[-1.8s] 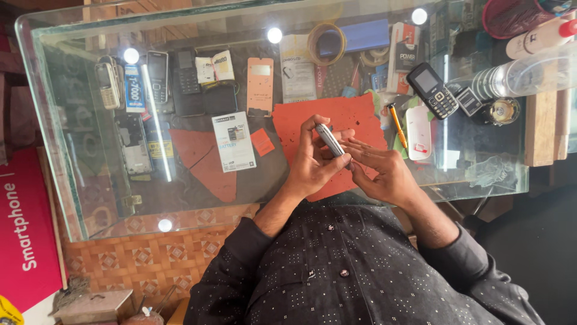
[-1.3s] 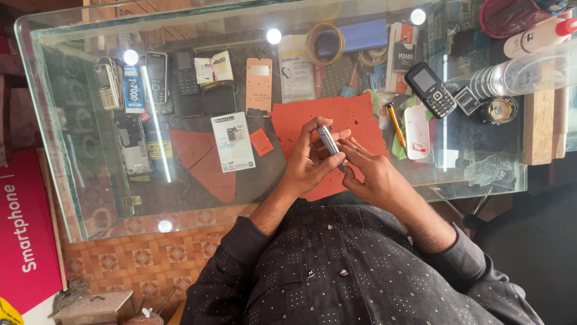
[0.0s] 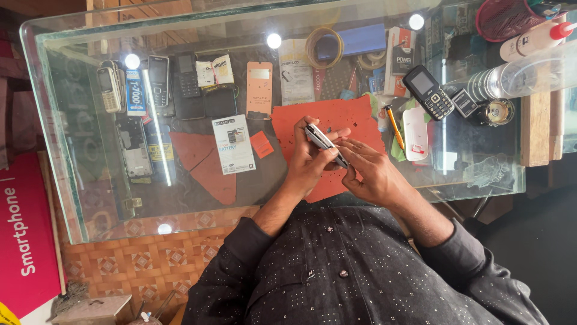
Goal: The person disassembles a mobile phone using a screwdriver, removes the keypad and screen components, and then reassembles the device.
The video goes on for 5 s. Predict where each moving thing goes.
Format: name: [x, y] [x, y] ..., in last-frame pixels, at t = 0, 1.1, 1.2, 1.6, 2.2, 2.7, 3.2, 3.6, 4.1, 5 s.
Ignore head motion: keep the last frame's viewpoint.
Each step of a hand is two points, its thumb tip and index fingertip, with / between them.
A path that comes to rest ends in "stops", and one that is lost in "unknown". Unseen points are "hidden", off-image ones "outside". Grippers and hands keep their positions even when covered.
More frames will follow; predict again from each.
white phone front housing with keypad: [327, 144] [325, 144] [326, 143] [344, 152] [327, 136] [345, 149] [342, 151] [336, 153] [332, 159] [342, 136]
grey phone inner frame: [322, 146] [320, 147] [321, 145] [337, 156] [336, 151] [336, 147] [332, 148] [325, 148] [321, 149] [292, 129]
left hand: [332, 149]/[317, 120] [328, 149]/[314, 123] [335, 155]/[318, 121] [341, 163]/[334, 131] [336, 152]/[319, 108] [346, 171]/[339, 123] [340, 171]/[338, 145] [333, 170]/[327, 147] [328, 167]/[325, 142] [341, 158]/[322, 124]
right hand: [353, 169]/[339, 145] [348, 167]/[337, 145] [346, 167]/[335, 145] [350, 160]/[342, 141] [353, 157]/[347, 148] [349, 157]/[342, 120] [347, 144]/[339, 123] [337, 142]/[330, 122] [331, 144]/[325, 123] [354, 118]/[352, 108]

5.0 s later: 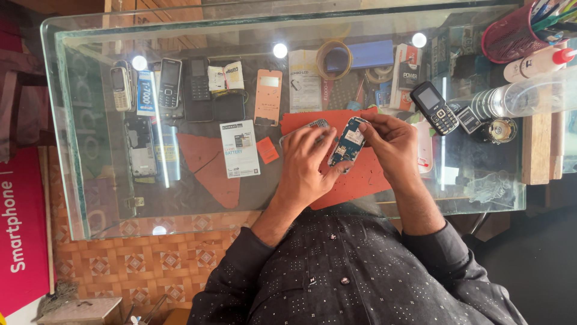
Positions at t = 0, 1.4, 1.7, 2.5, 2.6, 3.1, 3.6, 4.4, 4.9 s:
white phone front housing with keypad: [350, 143] [365, 136] [369, 139] [360, 152] [358, 154] [377, 141] [365, 152] [368, 148] [368, 148]
phone circuit board with screen: [347, 145] [327, 150] [325, 156] [325, 154] [323, 155] [321, 160] [327, 176] [339, 172] [340, 171]
white dotted keypad membrane: hidden [334, 142] [332, 152] [332, 151] [330, 151] [329, 156] [335, 166] [342, 168] [343, 168]
left hand: [349, 163]/[332, 130] [308, 148]/[326, 147] [306, 151]/[323, 155] [329, 155]/[328, 140] [330, 153]/[326, 138] [327, 158]/[324, 149] [316, 161]/[333, 158] [330, 170]/[341, 169] [330, 170]/[342, 167]
right hand: [363, 126]/[361, 116] [370, 123]/[371, 125] [374, 122]/[373, 129] [367, 154]/[377, 157] [362, 156]/[374, 161] [387, 143]/[399, 150] [367, 150]/[377, 141] [356, 166]/[363, 156] [357, 166]/[364, 159]

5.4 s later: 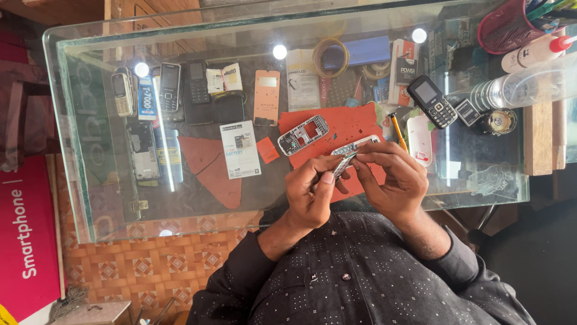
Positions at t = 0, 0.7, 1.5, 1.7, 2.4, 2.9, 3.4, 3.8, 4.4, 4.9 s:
phone circuit board with screen: [341, 167] [341, 169] [344, 172] [343, 173] [345, 158] [336, 162] [338, 158] [342, 158] [344, 161] [356, 160]
white dotted keypad membrane: [343, 163] [342, 167] hidden hidden [360, 156] [339, 179] [340, 179] [342, 178] [349, 178] [351, 176]
left hand: [329, 172]/[340, 164] [327, 175]/[338, 169] [331, 184]/[340, 175] [331, 184]/[337, 180] [335, 163]/[329, 143] [335, 156]/[336, 139] [341, 156]/[339, 147] [343, 157]/[341, 148] [345, 160]/[344, 148] [354, 164]/[352, 152]
right hand: [355, 160]/[362, 154] [355, 165]/[365, 155] [357, 167]/[362, 161] [355, 168]/[359, 159] [368, 163]/[388, 141] [350, 173]/[354, 166] [350, 175]/[349, 163] [353, 175]/[351, 164] [359, 171]/[361, 163] [353, 179]/[354, 166]

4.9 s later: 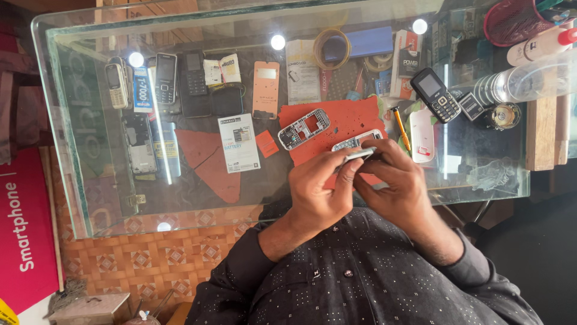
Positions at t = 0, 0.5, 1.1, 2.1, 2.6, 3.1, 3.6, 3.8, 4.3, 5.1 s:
phone circuit board with screen: [358, 156] [351, 152] [351, 151] [351, 150] [356, 153] [354, 149] [350, 150] [354, 149] [356, 147] [344, 142]
white dotted keypad membrane: [352, 173] [354, 171] [352, 170] [355, 168] [355, 168] [355, 168] [356, 168] [354, 167] [351, 166] [346, 163]
left hand: [357, 160]/[355, 148] [352, 152]/[349, 142] [351, 150]/[349, 142] [353, 154]/[351, 147] [357, 159]/[355, 146] [355, 155]/[353, 145] [352, 150]/[350, 141] [357, 152]/[355, 145] [358, 150]/[355, 142] [343, 137]/[345, 129]
right hand: [354, 176]/[356, 163] [362, 165]/[364, 157] [365, 162]/[360, 156] [364, 162]/[366, 155] [370, 161]/[369, 156] [368, 158]/[371, 154] [365, 157]/[365, 152] [366, 159]/[367, 154] [362, 160]/[370, 151] [353, 156]/[358, 140]

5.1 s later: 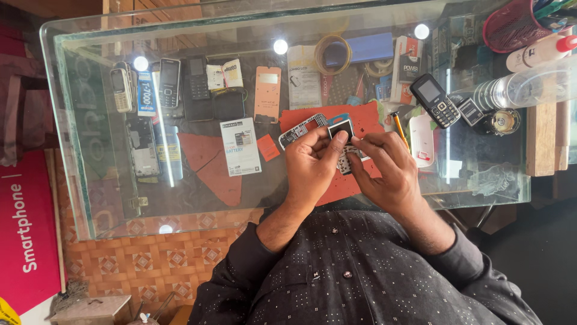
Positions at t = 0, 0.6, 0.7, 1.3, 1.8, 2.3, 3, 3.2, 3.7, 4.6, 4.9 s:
phone circuit board with screen: [343, 142] [347, 141] [347, 141] [350, 143] [346, 138] [343, 139] [313, 136] [316, 146] [322, 145] stops
white dotted keypad membrane: [345, 162] [349, 163] [350, 163] [351, 165] [351, 167] [348, 172] [383, 171] [425, 165] [483, 145] [470, 154] [470, 154]
left hand: [343, 136]/[345, 129] [345, 137]/[346, 129] [345, 137]/[346, 129] [347, 139]/[349, 128] [341, 134]/[343, 125] [338, 132]/[343, 129] [310, 125]/[311, 117] [318, 139]/[316, 129] stops
right hand: [352, 155]/[357, 140] [363, 147]/[361, 149] [364, 147]/[362, 150] [367, 148]/[363, 155] [369, 162]/[362, 165] [357, 170]/[359, 171] [401, 161]/[409, 165] [440, 157]/[445, 162] [490, 142]/[494, 142] [479, 152]/[510, 143] [464, 157]/[504, 145]

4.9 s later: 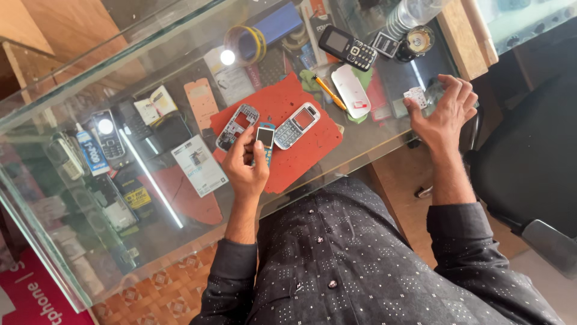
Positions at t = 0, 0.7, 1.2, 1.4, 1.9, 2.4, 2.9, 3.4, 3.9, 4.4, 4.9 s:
white phone front housing with keypad: [297, 125] [297, 125] [297, 125] [297, 125] [297, 125] [297, 125] [297, 125] [297, 125] [297, 125] [297, 125] [282, 154]
grey phone inner frame: [237, 127] [237, 127] [237, 127] [237, 127] [237, 127] [237, 127] [237, 127] [237, 127] [243, 114] [265, 153] [282, 152]
phone circuit board with screen: [264, 143] [284, 124] [290, 120] [291, 115] [266, 125] [232, 120] [290, 126] [288, 139] [282, 144] [272, 149] hidden
white phone back cover: [351, 91] [351, 91] [358, 97] [358, 99] [353, 103] [295, 131] [291, 141] [291, 141] [291, 141] hidden hidden
left hand: [258, 142]/[252, 128] [302, 137]/[274, 104] [295, 126]/[287, 97] [295, 123]/[288, 94] [272, 135]/[261, 109] [239, 128]/[218, 107] [294, 136]/[281, 110] [291, 156]/[270, 122] [289, 163]/[260, 130] [280, 184]/[224, 142] [278, 181]/[223, 139]
right hand: [409, 106]/[441, 82] [343, 118]/[367, 92] [358, 119]/[372, 96] [357, 119]/[369, 96] [356, 126]/[364, 94] [320, 135]/[303, 110] [325, 127]/[310, 94] [271, 120]/[255, 97] [269, 116]/[242, 91] [289, 156]/[258, 133] [305, 157]/[280, 135]

